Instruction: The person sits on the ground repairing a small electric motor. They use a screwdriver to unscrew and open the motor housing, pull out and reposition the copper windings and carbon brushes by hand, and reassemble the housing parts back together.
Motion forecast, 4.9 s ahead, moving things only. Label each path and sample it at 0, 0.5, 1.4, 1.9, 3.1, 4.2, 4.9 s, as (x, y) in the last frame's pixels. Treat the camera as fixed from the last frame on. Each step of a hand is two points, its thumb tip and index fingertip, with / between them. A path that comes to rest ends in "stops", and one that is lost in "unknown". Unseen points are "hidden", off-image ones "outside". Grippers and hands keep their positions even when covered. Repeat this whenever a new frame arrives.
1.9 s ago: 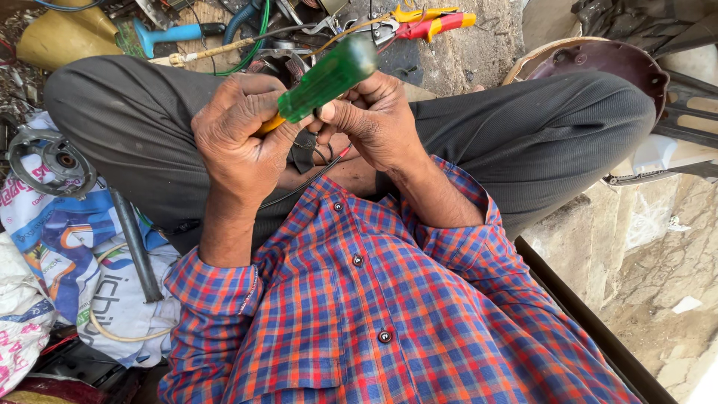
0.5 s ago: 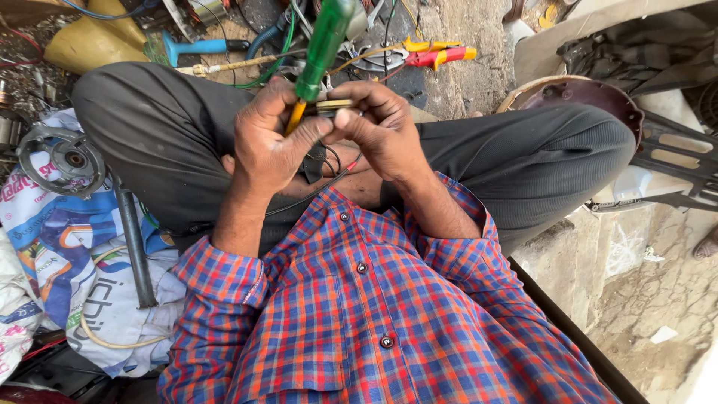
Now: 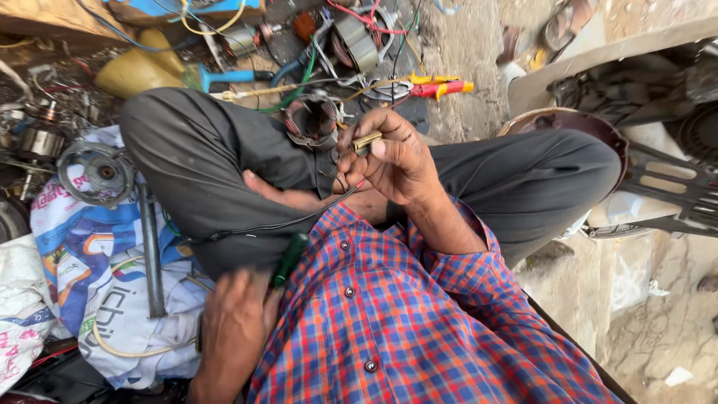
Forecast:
green-handled screwdriver: (285, 269) hidden hidden hidden (288, 251) stops
brass brush holder: (367, 139) (329, 164) (323, 169) (329, 163) hidden hidden hidden
small black carbon brush: hidden hidden hidden (307, 178) (290, 148) (284, 103) (302, 132)
left hand: (282, 288)/(271, 270) (305, 176)/(299, 165) (295, 187)/(293, 176) (296, 185)/(294, 171) (297, 157)/(290, 144) (272, 125)/(286, 94) (298, 142)/(302, 123)
right hand: (376, 144)/(363, 132) (327, 184)/(324, 157) (330, 173)/(319, 162) (341, 164)/(330, 152) (384, 137)/(382, 132) unknown

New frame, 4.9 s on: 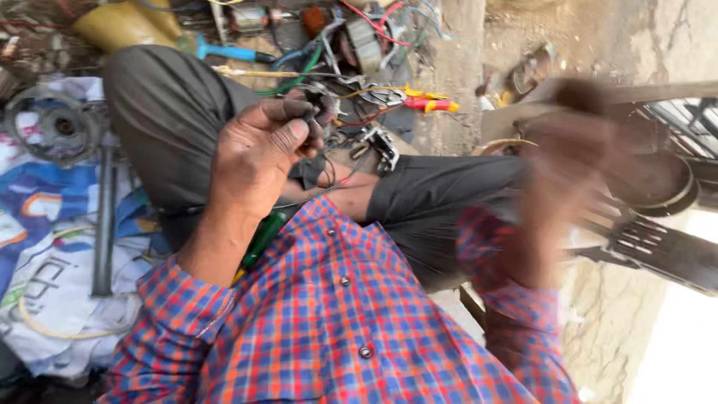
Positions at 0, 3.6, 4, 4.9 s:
right hand: (496, 145)/(512, 100) (488, 37)/(498, 28) (488, 40)/(498, 31) (413, 111)/(419, 98)

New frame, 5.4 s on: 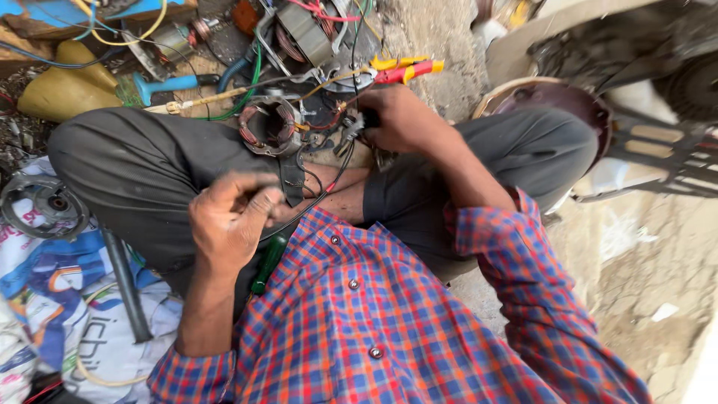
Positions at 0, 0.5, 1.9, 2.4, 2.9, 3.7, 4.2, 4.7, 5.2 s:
small black carbon brush: hidden (332, 241) hidden hidden (217, 350) hidden hidden hidden hidden
silver motor end bracket: (361, 129) (382, 248) (310, 384) (313, 341) (385, 345) (355, 343) (351, 332) (356, 323) (357, 331)
left hand: (274, 187)/(271, 173) (323, 238)/(326, 225) outside (269, 358)/(269, 350) (229, 361)/(241, 340) outside/(303, 387) (305, 377)/(291, 366) (312, 359)/(300, 340) (316, 333)/(317, 328)
right hand: (360, 132)/(349, 107) (394, 247)/(349, 242) (300, 376)/(274, 359) (325, 341)/(293, 319) (366, 367)/(337, 348) (353, 345)/(315, 333) (351, 334)/(316, 317) (359, 327)/(326, 317) (365, 336)/(333, 315)

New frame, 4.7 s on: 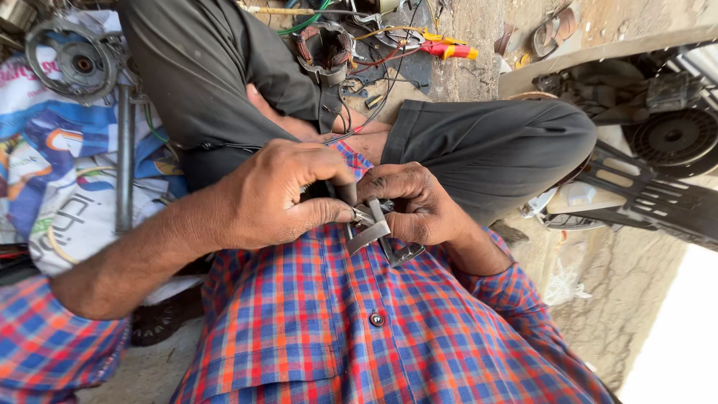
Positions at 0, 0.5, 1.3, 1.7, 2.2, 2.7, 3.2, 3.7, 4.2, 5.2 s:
green-handled screwdriver: (295, 160) (295, 160) (295, 160) (295, 160) (295, 160) (295, 160) (295, 160) (281, 175) (216, 115) (167, 243)
silver motor end bracket: (376, 228) (374, 235) (371, 192) (367, 188) (422, 148) (450, 108) (444, 86) (422, 131) (418, 112) (400, 161)
left hand: (355, 217)/(347, 200) (353, 209)/(350, 212) (351, 188)/(348, 172) (351, 180)/(342, 169) (305, 125)/(318, 106) (351, 120)/(355, 80) (234, 233)/(226, 221) (256, 226)/(247, 216) (229, 168)/(238, 159) (295, 170)/(291, 140)
right hand: (384, 224)/(356, 208) (389, 232)/(364, 208) (368, 182)/(375, 147) (371, 173)/(372, 142) (416, 147)/(422, 120) (465, 91)/(437, 71) (473, 78)/(438, 48) (421, 130)/(393, 103) (421, 88)/(389, 68) (454, 141)/(369, 132)

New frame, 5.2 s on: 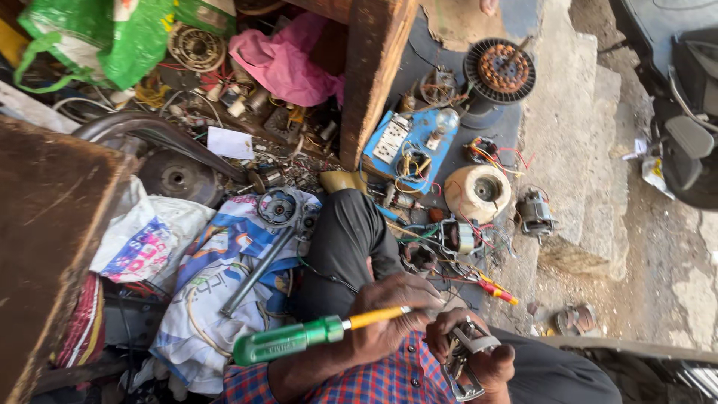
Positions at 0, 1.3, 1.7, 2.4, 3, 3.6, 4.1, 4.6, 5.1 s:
green-handled screwdriver: (314, 333) (362, 331) (362, 331) (362, 331) hidden hidden hidden hidden hidden
silver motor end bracket: (467, 355) (503, 315) (487, 330) (479, 342) (488, 359) (493, 364) (493, 367) (483, 365) (482, 357)
left hand: (429, 316)/(432, 300) outside outside unknown
right hand: (511, 352)/(447, 327) (556, 310)/(483, 285) (530, 323)/(467, 300) (528, 347)/(445, 320) (528, 372)/(453, 340) (556, 398)/(464, 349) (553, 397)/(462, 347) (521, 379)/(454, 344) (514, 380)/(460, 336)

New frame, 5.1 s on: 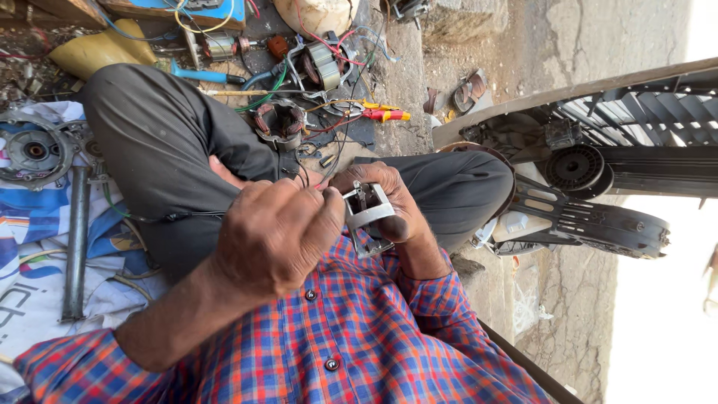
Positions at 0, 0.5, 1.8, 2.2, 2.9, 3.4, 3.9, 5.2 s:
silver motor end bracket: (368, 215) (364, 217) (360, 219) (358, 210) (349, 138) (382, 128) (354, 115) (382, 98)
thin metal file: (347, 194) (346, 190) (340, 198) (345, 186) (345, 104) (387, 78) hidden (374, 54)
left hand: (338, 211)/(336, 195) (331, 212)/(339, 191) (328, 206)/(333, 188) (327, 196)/(332, 184) (330, 122)/(340, 97) (365, 95)/(381, 67) (350, 62)/(350, 53) (393, 70)/(384, 67)
right hand: (404, 230)/(341, 197) (396, 224)/(339, 201) (369, 233)/(331, 194) (381, 242)/(332, 187) (356, 157)/(313, 114) (395, 118)/(338, 101) (366, 153)/(330, 88) (350, 107)/(363, 66)

